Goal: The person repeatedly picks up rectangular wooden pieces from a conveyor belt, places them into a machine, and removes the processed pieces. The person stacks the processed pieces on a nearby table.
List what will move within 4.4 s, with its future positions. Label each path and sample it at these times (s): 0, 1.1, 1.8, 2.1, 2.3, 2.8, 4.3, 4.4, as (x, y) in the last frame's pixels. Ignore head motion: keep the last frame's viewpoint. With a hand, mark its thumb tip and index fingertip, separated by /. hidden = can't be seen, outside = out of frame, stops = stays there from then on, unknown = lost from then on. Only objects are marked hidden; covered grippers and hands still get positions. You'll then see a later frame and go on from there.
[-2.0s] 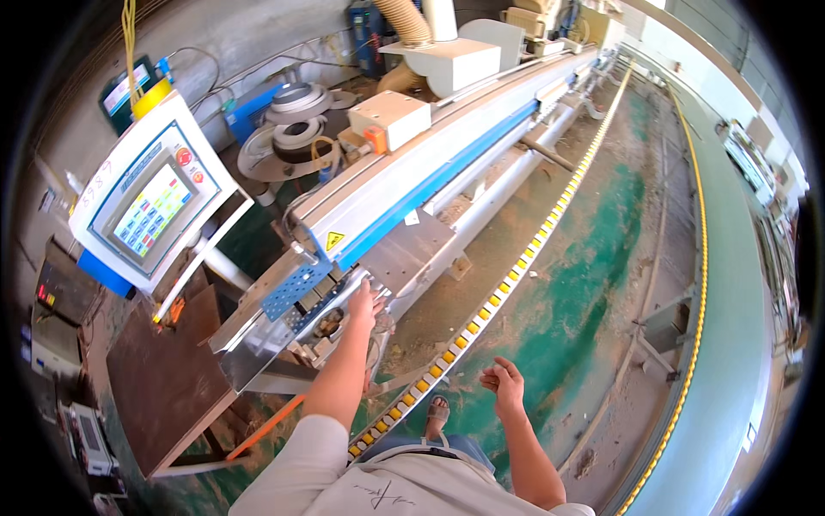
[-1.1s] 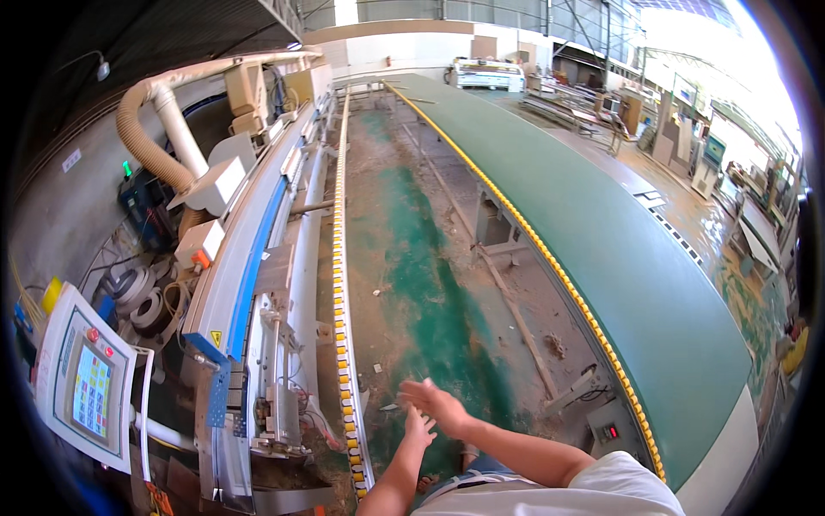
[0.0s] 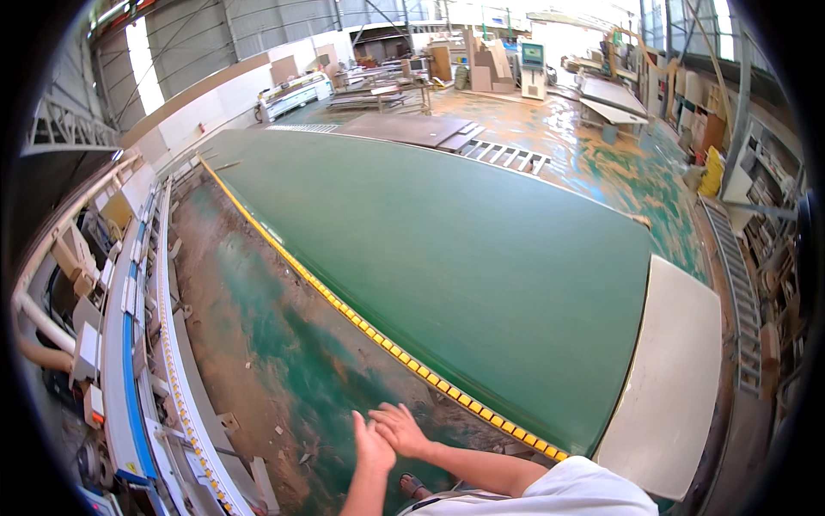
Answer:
left hand: (359, 417)/(381, 412) (359, 491)/(364, 498) (369, 492)/(373, 495) outside (360, 513)/outside (357, 511)/(352, 513) (347, 504)/(349, 506) (345, 501)/(349, 504)
right hand: (378, 432)/(373, 415) (501, 497)/(511, 501) outside outside (309, 458)/(337, 452) (451, 411)/(448, 384) (467, 406)/(467, 381) (466, 406)/(466, 381)

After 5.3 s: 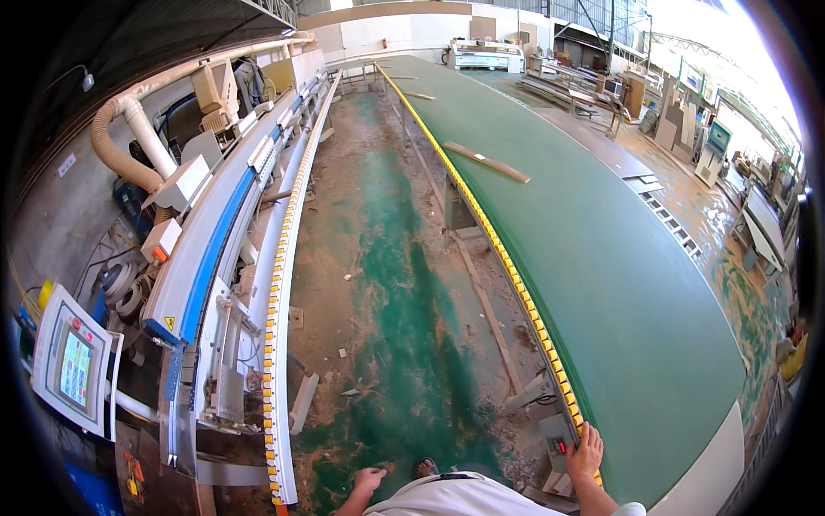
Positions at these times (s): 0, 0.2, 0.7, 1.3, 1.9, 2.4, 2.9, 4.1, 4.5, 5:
long wooden strip with white label: (487, 161) (487, 161) (487, 161) (487, 161) (487, 161) (487, 161) (487, 161) (584, 221) (339, 282) (210, 419)
left hand: (384, 472)/(381, 474) (378, 480)/(371, 482) (378, 480)/(371, 479) (380, 478)/(377, 479) (379, 480)/(377, 481) (373, 480)/(372, 481) (375, 483)/(374, 480) (502, 328)/(516, 348) (397, 418)/(401, 403) (216, 413)/(222, 411)
right hand: (573, 445)/(590, 424) (573, 445)/(588, 423) (573, 444)/(588, 423) (574, 445)/(589, 423) (573, 445)/(588, 423) (572, 444)/(587, 423) (576, 442)/(592, 425) (587, 271)/(607, 268) (374, 286)/(375, 250) (265, 425)/(241, 413)

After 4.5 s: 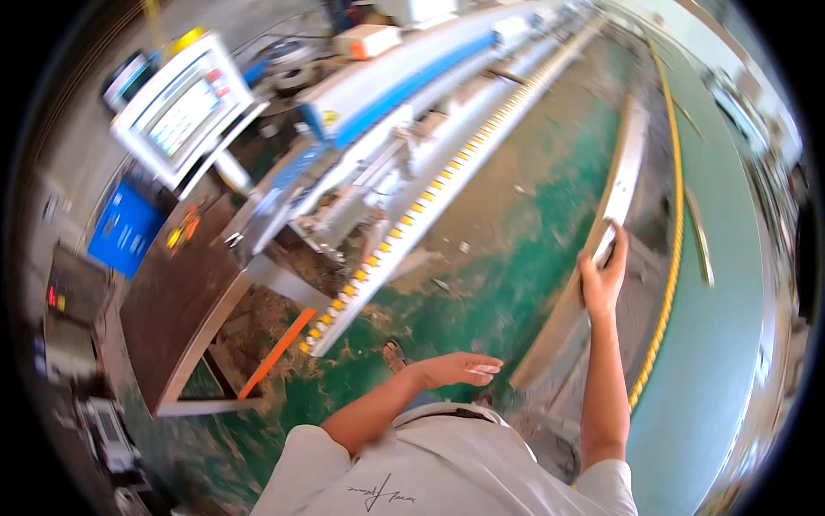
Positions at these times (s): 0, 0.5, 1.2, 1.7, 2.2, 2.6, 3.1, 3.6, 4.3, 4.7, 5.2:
long wooden strip with white label: (597, 252) (333, 246) (346, 229) (353, 218) (384, 188) (416, 185) (413, 147) (498, 76) stops
wooden strip with round stickers: (700, 236) (700, 236) (700, 236) (700, 236) (700, 236) (700, 236) (700, 236) (700, 236) outside (556, 361) (324, 224)
left hand: (488, 378)/(498, 363) (318, 225)/(325, 226) (316, 217)/(324, 223) (319, 207)/(328, 214) (341, 181)/(349, 185) (362, 165)/(372, 169) (363, 146)/(368, 153) (450, 336)/(453, 334) (454, 382)/(450, 379) (513, 325)/(517, 326) (316, 222)/(326, 225)
right hand: (586, 256)/(612, 224) (359, 273)/(345, 245) (319, 201)/(328, 208) (326, 195)/(336, 209) (346, 163)/(356, 178) (368, 147)/(377, 163) (412, 113)/(414, 118) (561, 481)/(557, 477) outside (516, 424)/(544, 395) (360, 264)/(350, 232)

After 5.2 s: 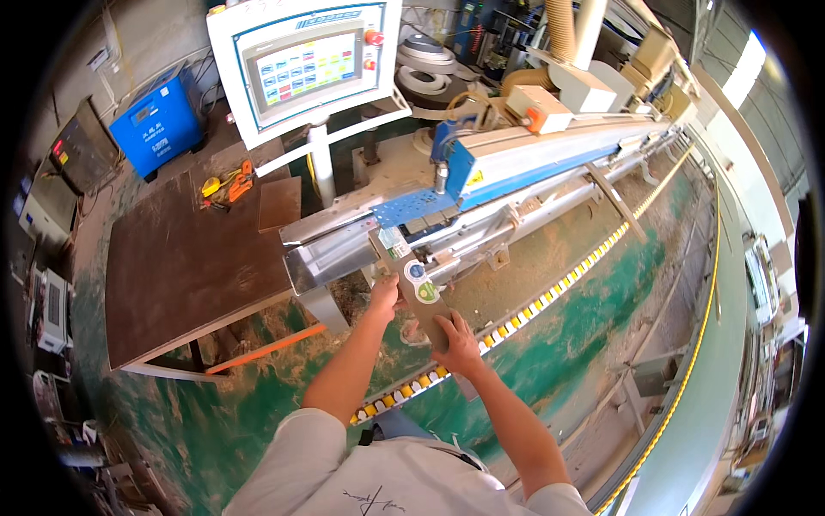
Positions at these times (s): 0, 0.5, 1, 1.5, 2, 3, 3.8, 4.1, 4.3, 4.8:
wooden strip with round stickers: (424, 303) (424, 304) (456, 297) (494, 283) (513, 244) (611, 205) stops
wooden strip with white label: hidden hidden hidden hidden hidden outside outside (463, 404) (426, 333) (423, 295)
left hand: (396, 275)/(403, 282) (388, 260)/(392, 266) (419, 249)/(423, 260) (455, 235)/(460, 243) (472, 216)/(467, 223) (417, 394)/(411, 391) (562, 492)/(556, 485) (450, 350)/(447, 348) (397, 290)/(403, 293) (391, 260)/(394, 265)
right hand: (437, 353)/(440, 317) (414, 255)/(413, 266) (443, 242)/(443, 258) (478, 227)/(477, 243) (541, 240)/(541, 236) outside outside (462, 500)/(479, 480) (454, 428)/(462, 400) (434, 293)/(442, 280)

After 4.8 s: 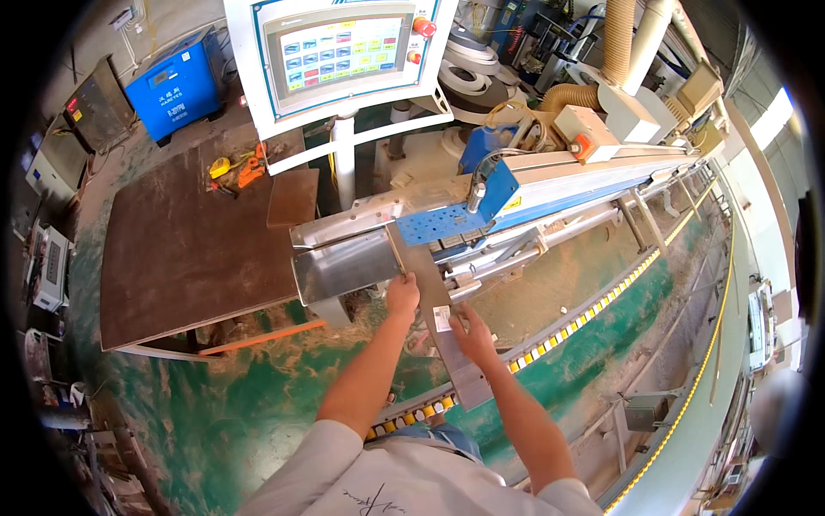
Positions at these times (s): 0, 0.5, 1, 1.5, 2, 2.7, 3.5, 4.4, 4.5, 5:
wooden strip with white label: (438, 316) (447, 328) (498, 311) (524, 265) (639, 232) stops
short wooden strip with drilled holes: outside outside outside outside outside hidden outside (423, 300) (426, 298) (488, 277)
left hand: (410, 273)/(411, 279) (424, 276)/(422, 279) (479, 256)/(480, 261) (500, 234)/(496, 240) (497, 436)/(498, 426) (412, 452)/(414, 442) outside (406, 274)/(412, 284) (405, 273)/(410, 283) (431, 268)/(429, 277)
right hand: (452, 321)/(461, 306) (454, 277)/(452, 290) (508, 256)/(501, 273) (561, 250)/(559, 249) outside outside outside (443, 329)/(458, 308) (438, 290)/(441, 291) (459, 262)/(455, 280)

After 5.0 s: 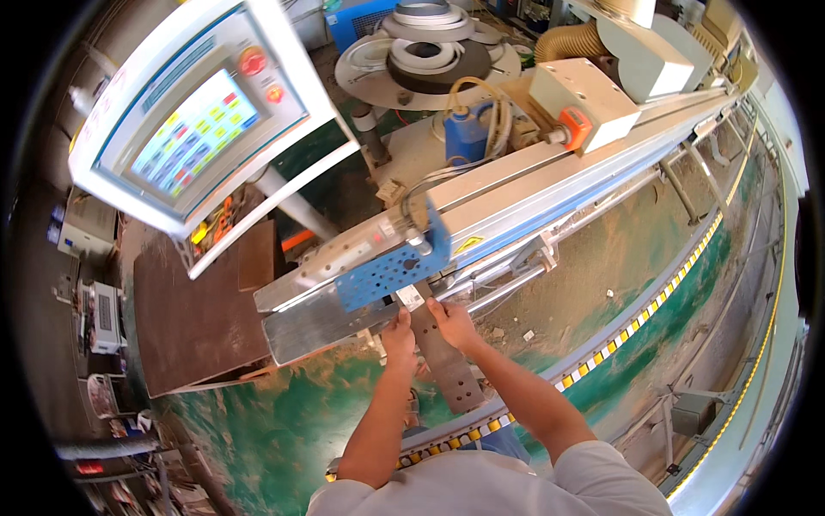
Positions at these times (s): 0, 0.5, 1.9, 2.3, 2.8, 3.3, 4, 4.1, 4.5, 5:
short wooden strip with drilled holes: (437, 343) (512, 316) (671, 270) stops
long wooden strip with label and holes: hidden hidden outside outside outside (416, 412) (431, 393) (433, 391) (462, 381) (518, 360)
left hand: (403, 308)/(409, 313) (455, 288)/(460, 294) (436, 424)/(433, 419) outside/(456, 515) outside (388, 342)/(398, 343) (384, 317)/(392, 323) (381, 321)/(389, 326) (411, 307)/(419, 310) (462, 283)/(470, 288)
right hand: (430, 301)/(436, 315) (485, 276)/(487, 295) outside outside outside (445, 515)/(456, 503) (411, 326)/(421, 328) (410, 321)/(414, 327) (440, 303)/(443, 316) (493, 277)/(494, 293)

